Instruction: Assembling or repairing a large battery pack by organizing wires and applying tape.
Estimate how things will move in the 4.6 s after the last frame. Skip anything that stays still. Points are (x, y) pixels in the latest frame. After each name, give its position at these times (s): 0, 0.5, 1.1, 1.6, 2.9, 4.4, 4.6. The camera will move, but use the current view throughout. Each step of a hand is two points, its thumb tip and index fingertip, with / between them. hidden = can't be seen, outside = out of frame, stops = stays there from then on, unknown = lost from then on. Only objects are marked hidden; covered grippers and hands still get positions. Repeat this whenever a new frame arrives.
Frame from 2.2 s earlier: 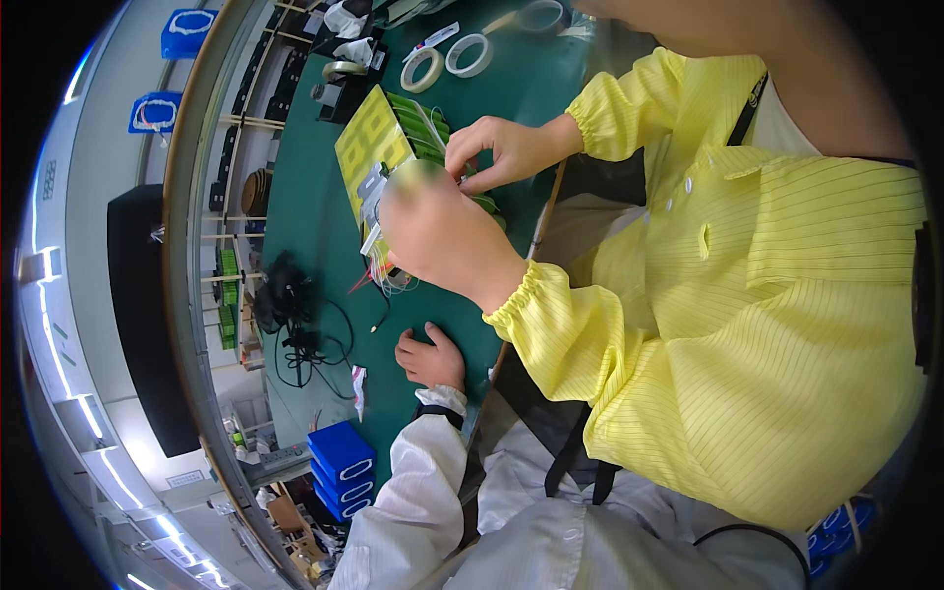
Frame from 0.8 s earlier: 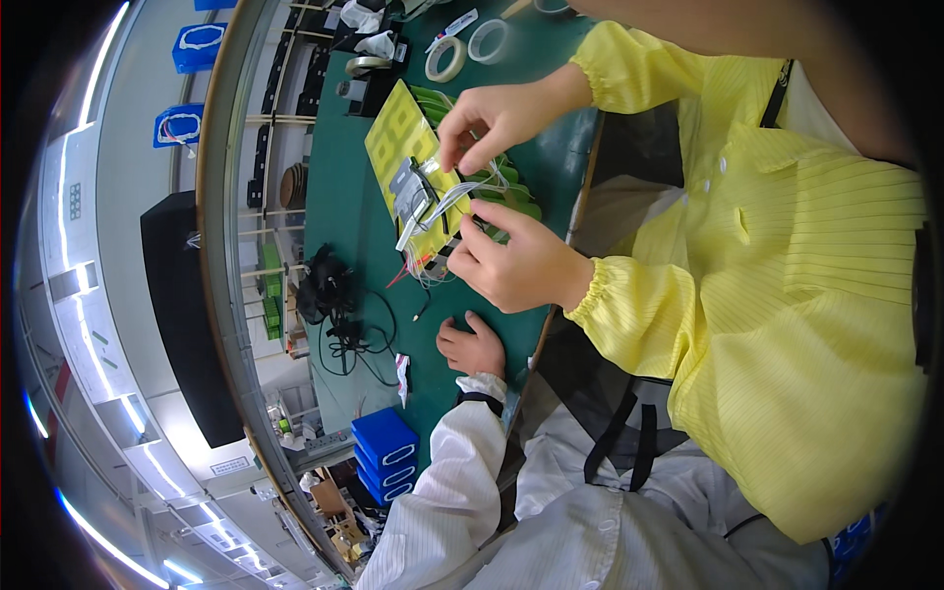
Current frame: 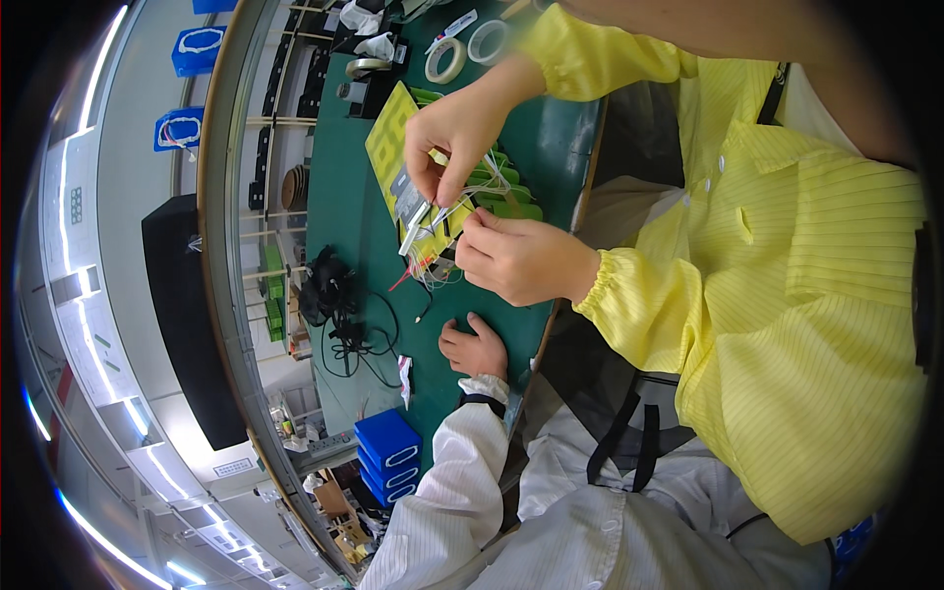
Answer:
right hand: (481, 250)/(479, 241) (513, 221)/(510, 234) (508, 219)/(509, 219) (507, 242)/(514, 226) (510, 260)/(514, 246) (503, 257)/(505, 242) (502, 261)/(501, 245)

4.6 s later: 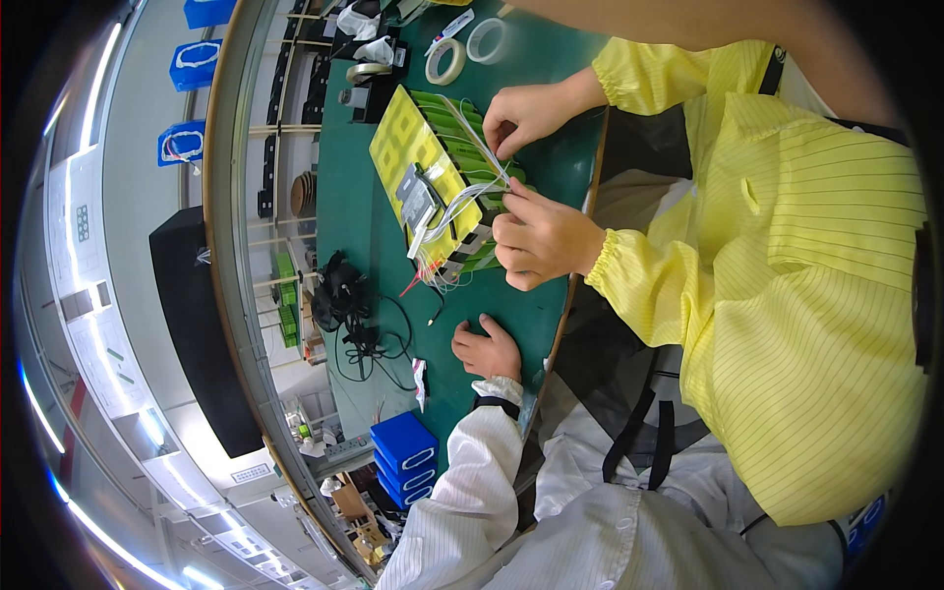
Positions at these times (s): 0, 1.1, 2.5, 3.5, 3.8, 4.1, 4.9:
bundle of white wires: (474, 192) (465, 194) (468, 188) (474, 172) (462, 155) (471, 164) (495, 167)
right hand: (510, 263)/(508, 247) (507, 263)/(510, 246) (505, 238)/(511, 223) (515, 232)/(504, 219) (540, 173)/(522, 170) (519, 129)/(484, 126) (514, 133)/(491, 117)

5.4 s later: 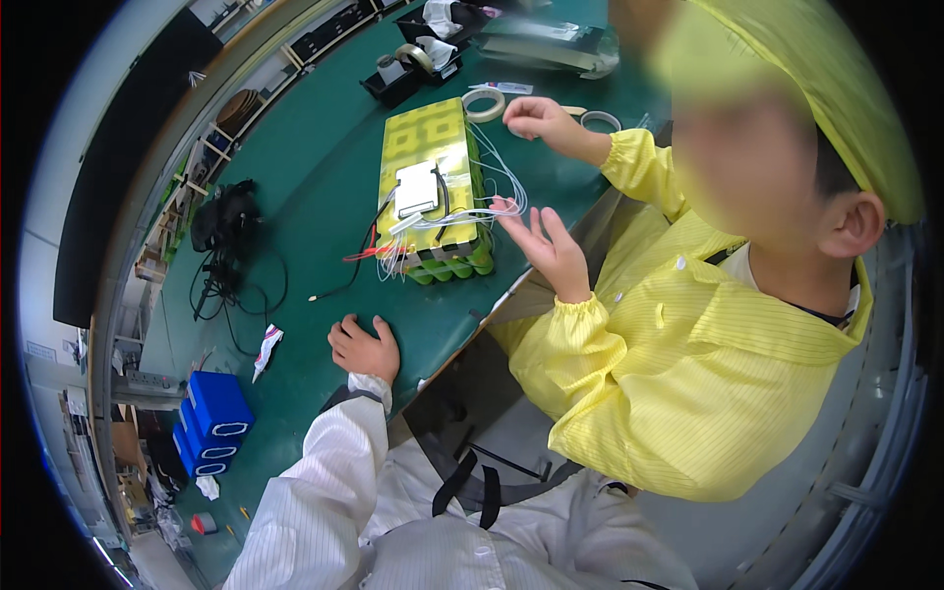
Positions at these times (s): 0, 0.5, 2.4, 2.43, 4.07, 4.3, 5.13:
right hand: (550, 211)/(508, 197) (482, 251)/(491, 243) (423, 243)/(427, 235) (428, 256)/(436, 251) (525, 236)/(506, 220) (528, 235)/(507, 220) (519, 235)/(509, 224)

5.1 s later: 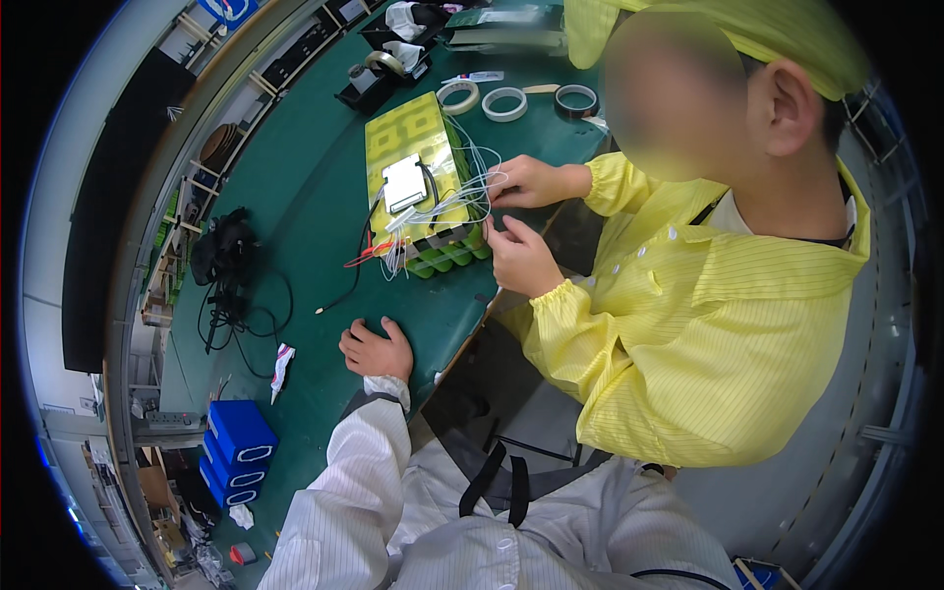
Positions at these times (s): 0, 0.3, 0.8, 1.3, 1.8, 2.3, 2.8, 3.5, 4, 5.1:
right hand: (510, 217)/(497, 208) (501, 223)/(494, 213) (453, 238)/(464, 239) (397, 224)/(401, 216) (406, 208)/(416, 200) (407, 209)/(416, 202) (409, 210)/(419, 204) (412, 207)/(421, 200) (407, 262)/(405, 263) (440, 275)/(442, 271)

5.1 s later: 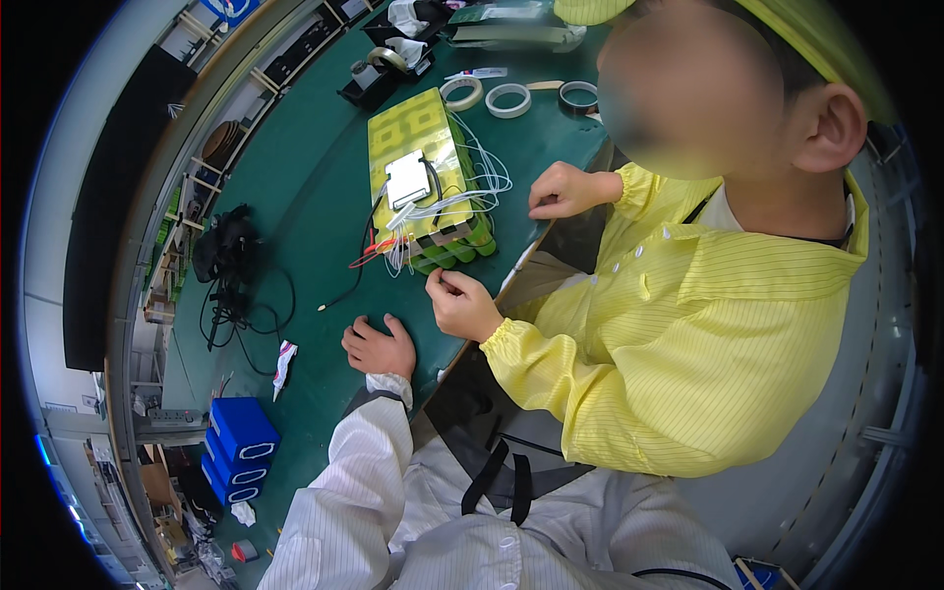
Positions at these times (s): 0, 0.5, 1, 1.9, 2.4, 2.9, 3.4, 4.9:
right hand: (444, 272)/(446, 268) (447, 272)/(448, 268) (444, 273)/(445, 269) (395, 221)/(401, 220) (409, 212)/(412, 212) (394, 226)/(402, 227) (392, 228)/(398, 221) (406, 243)/(418, 220)

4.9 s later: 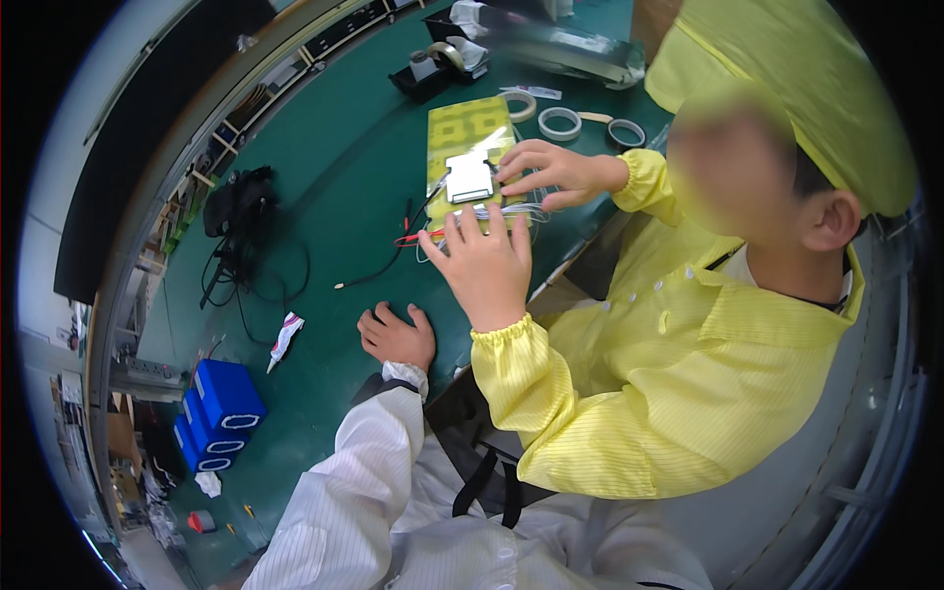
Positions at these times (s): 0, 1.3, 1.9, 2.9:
left hand: (410, 307)/(383, 304) (416, 303)/(387, 299) (432, 262)/(416, 225) (488, 244)/(498, 200)
right hand: (453, 236)/(469, 217) (643, 438)/(664, 449) (641, 443)/(657, 465) (641, 441)/(661, 460)

